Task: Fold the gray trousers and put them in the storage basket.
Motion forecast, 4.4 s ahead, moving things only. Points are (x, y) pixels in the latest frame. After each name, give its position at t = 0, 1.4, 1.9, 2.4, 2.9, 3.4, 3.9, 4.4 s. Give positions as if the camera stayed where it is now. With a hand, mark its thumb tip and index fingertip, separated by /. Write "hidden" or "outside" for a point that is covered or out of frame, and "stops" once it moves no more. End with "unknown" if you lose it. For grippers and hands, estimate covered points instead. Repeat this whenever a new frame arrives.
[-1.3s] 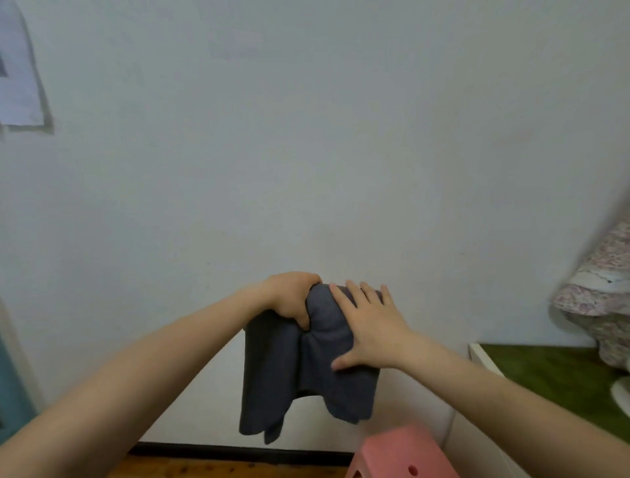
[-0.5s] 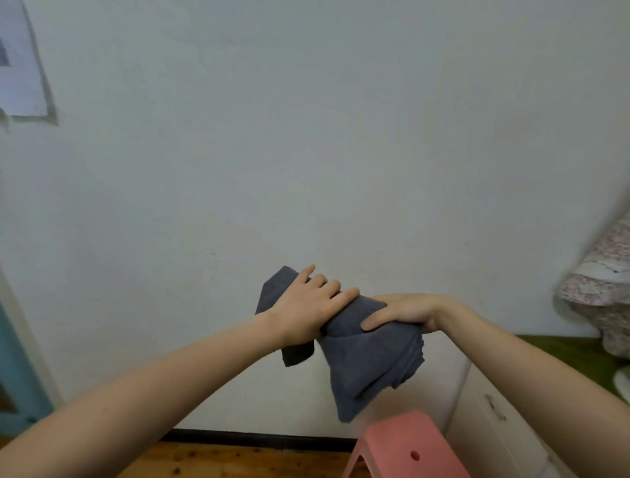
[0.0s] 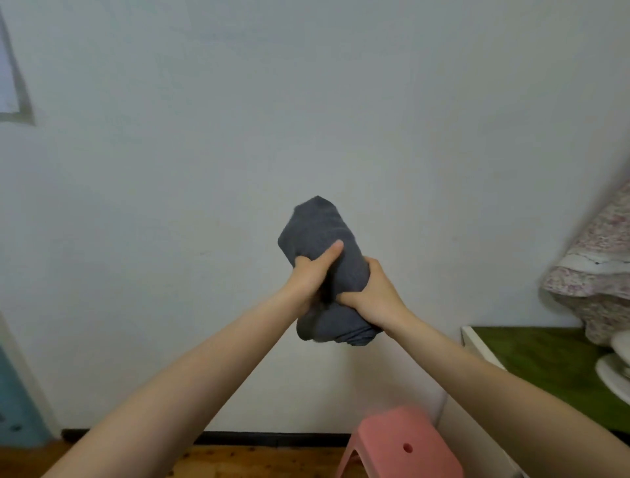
gray trousers: (330, 271) (339, 340) outside outside outside outside outside outside
left hand: (342, 242)/(320, 257) (306, 321)/(303, 315) (309, 467)/(302, 451) outside outside outside outside outside
right hand: (337, 297)/(354, 261) (386, 323)/(379, 325) outside outside outside outside outside outside

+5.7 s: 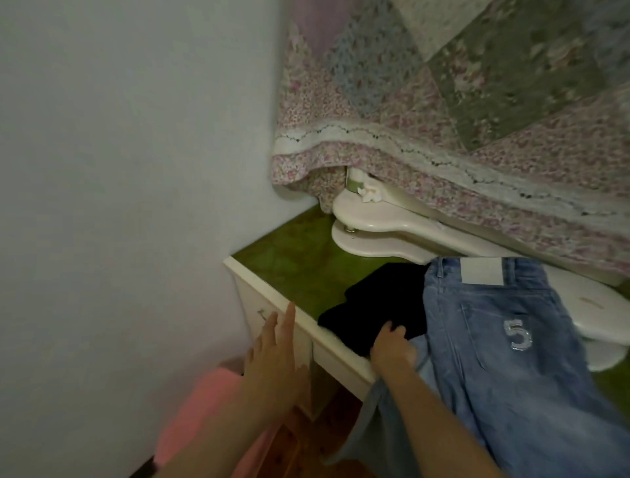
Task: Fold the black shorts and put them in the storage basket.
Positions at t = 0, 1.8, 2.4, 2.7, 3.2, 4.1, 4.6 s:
left hand: (302, 361)/(289, 300) outside unknown
right hand: (378, 349)/(393, 320) outside unknown

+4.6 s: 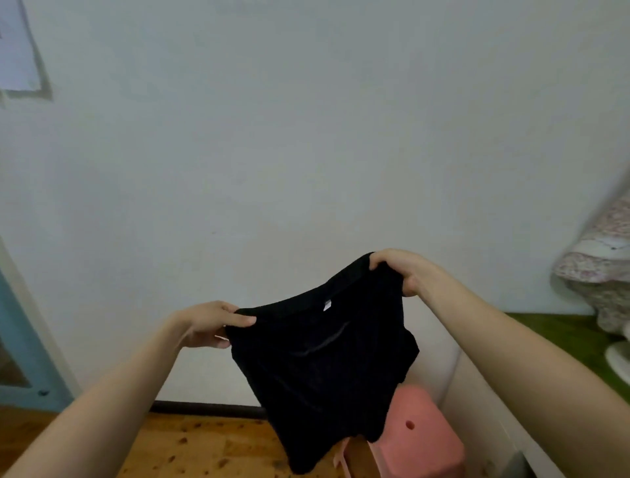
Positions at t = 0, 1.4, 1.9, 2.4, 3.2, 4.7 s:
black shorts: (330, 360) (320, 321) (333, 308) (339, 364) (326, 335) (342, 317)
left hand: (256, 328)/(249, 332) (289, 214)/(286, 215) (316, 239)/(336, 219) (313, 258)/(323, 267) (312, 258)/(315, 268) (331, 274)/(338, 257)
right hand: (373, 275)/(369, 272) (358, 215)/(359, 221) (339, 239)/(334, 216) (368, 261)/(358, 249) (348, 291)/(360, 242) (357, 278)/(353, 280)

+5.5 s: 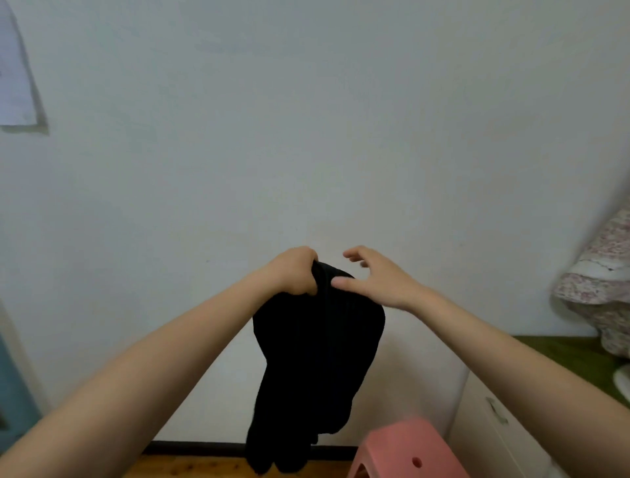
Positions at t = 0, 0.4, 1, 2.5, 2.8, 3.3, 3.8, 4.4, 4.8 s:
black shorts: (313, 355) (316, 377) (359, 386) (347, 368) (329, 375) (316, 372) (342, 332) (330, 315) (348, 361)
left hand: (310, 287)/(312, 273) (292, 337)/(312, 333) (321, 366)/(338, 293) (322, 352)/(341, 287) (313, 355)/(318, 324) (316, 344)/(329, 335) (320, 332)/(328, 301) (340, 286)/(338, 289) (351, 335)/(356, 337)
right hand: (331, 282)/(344, 251) (345, 350)/(329, 325) (360, 339)/(334, 331) (359, 342)/(344, 341) (341, 340)/(339, 319) (333, 364)/(322, 295) (342, 334)/(340, 320) (322, 328)/(347, 295) (344, 360)/(344, 342)

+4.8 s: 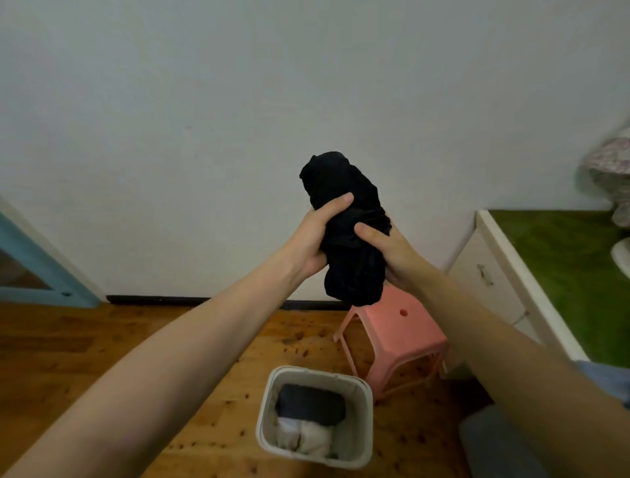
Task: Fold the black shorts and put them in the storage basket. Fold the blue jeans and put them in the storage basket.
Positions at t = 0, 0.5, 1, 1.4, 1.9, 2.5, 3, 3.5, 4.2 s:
gray trousers: (310, 404) (310, 404) (310, 404) (310, 404) (310, 404) (305, 398) (302, 403) (302, 407) (300, 390)
black shorts: (348, 229) (352, 309) (349, 402) (346, 419) (345, 419) (344, 418) stops
left hand: (353, 201)/(359, 205) (354, 280)/(360, 291) (344, 378)/(342, 373) (341, 405)/(345, 401) unknown
right hand: (344, 226)/(345, 210) (345, 310)/(350, 296) (340, 401)/(352, 390) (340, 415)/(352, 410) unknown

